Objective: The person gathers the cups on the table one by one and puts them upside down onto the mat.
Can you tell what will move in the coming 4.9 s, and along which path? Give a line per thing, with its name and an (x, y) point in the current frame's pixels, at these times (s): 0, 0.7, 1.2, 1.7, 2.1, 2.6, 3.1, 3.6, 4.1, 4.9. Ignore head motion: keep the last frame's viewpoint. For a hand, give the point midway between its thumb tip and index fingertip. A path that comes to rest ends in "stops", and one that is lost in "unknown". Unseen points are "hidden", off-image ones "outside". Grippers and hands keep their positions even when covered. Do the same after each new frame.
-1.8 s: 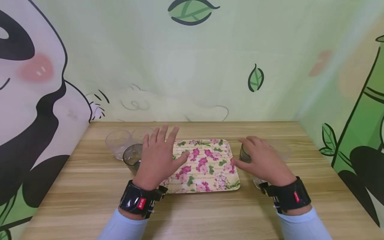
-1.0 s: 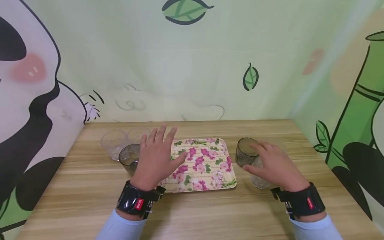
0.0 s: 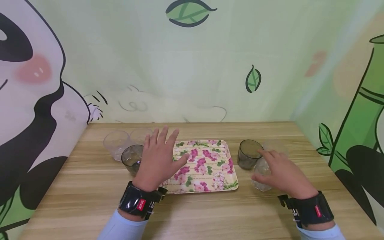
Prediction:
clear faceted cup: (264, 175) (265, 175) (265, 176) (265, 175) (261, 175) (251, 171) (243, 164) (235, 158) (227, 155) (222, 151)
right hand: (247, 160) (249, 165) (250, 165) (250, 164) (248, 163) (240, 164) (234, 157) (229, 152) (223, 150) (220, 147)

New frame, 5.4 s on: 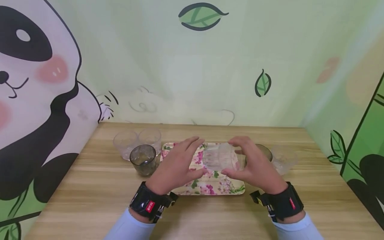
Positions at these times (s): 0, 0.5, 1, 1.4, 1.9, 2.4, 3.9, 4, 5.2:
clear faceted cup: (220, 157) (216, 160) (214, 162) (217, 161) (216, 159) (213, 159) (197, 156) (196, 156) (184, 154)
left hand: (202, 153) (204, 155) (207, 159) (207, 160) (207, 157) (207, 157) (196, 150) (195, 152) (186, 146)

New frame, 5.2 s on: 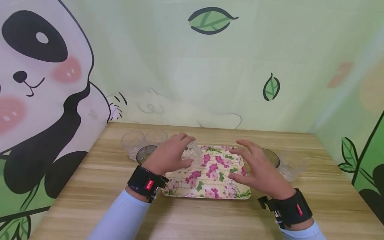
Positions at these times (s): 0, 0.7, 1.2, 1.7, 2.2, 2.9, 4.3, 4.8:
clear faceted cup: (190, 155) (184, 156) (183, 156) (181, 155) (179, 154) (179, 153) (180, 149) (180, 149)

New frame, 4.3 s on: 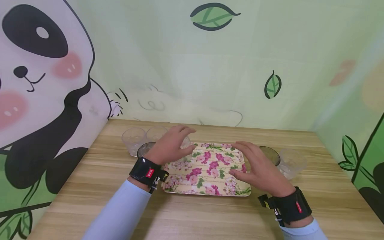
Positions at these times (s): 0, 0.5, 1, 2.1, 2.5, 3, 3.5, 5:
left hand: (193, 138) (196, 139) (196, 143) (200, 147) stops

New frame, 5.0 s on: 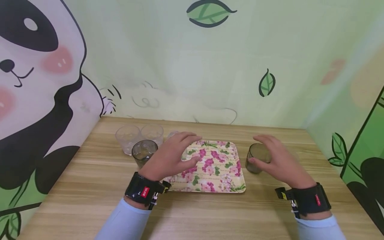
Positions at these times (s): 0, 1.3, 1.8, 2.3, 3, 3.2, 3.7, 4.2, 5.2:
right hand: (245, 146) (266, 153) stops

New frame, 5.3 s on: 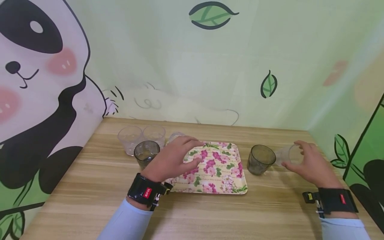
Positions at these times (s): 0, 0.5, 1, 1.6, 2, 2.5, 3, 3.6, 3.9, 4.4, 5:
clear faceted cup: (289, 156) (291, 147) (291, 142) (282, 141) (276, 141) (266, 143) (258, 147) (247, 152) (242, 154) (238, 156) (232, 160)
right hand: (278, 150) (284, 143) (285, 139) (279, 139) (273, 140) (264, 143) (255, 146) (244, 152) (241, 153) (237, 157) (232, 160)

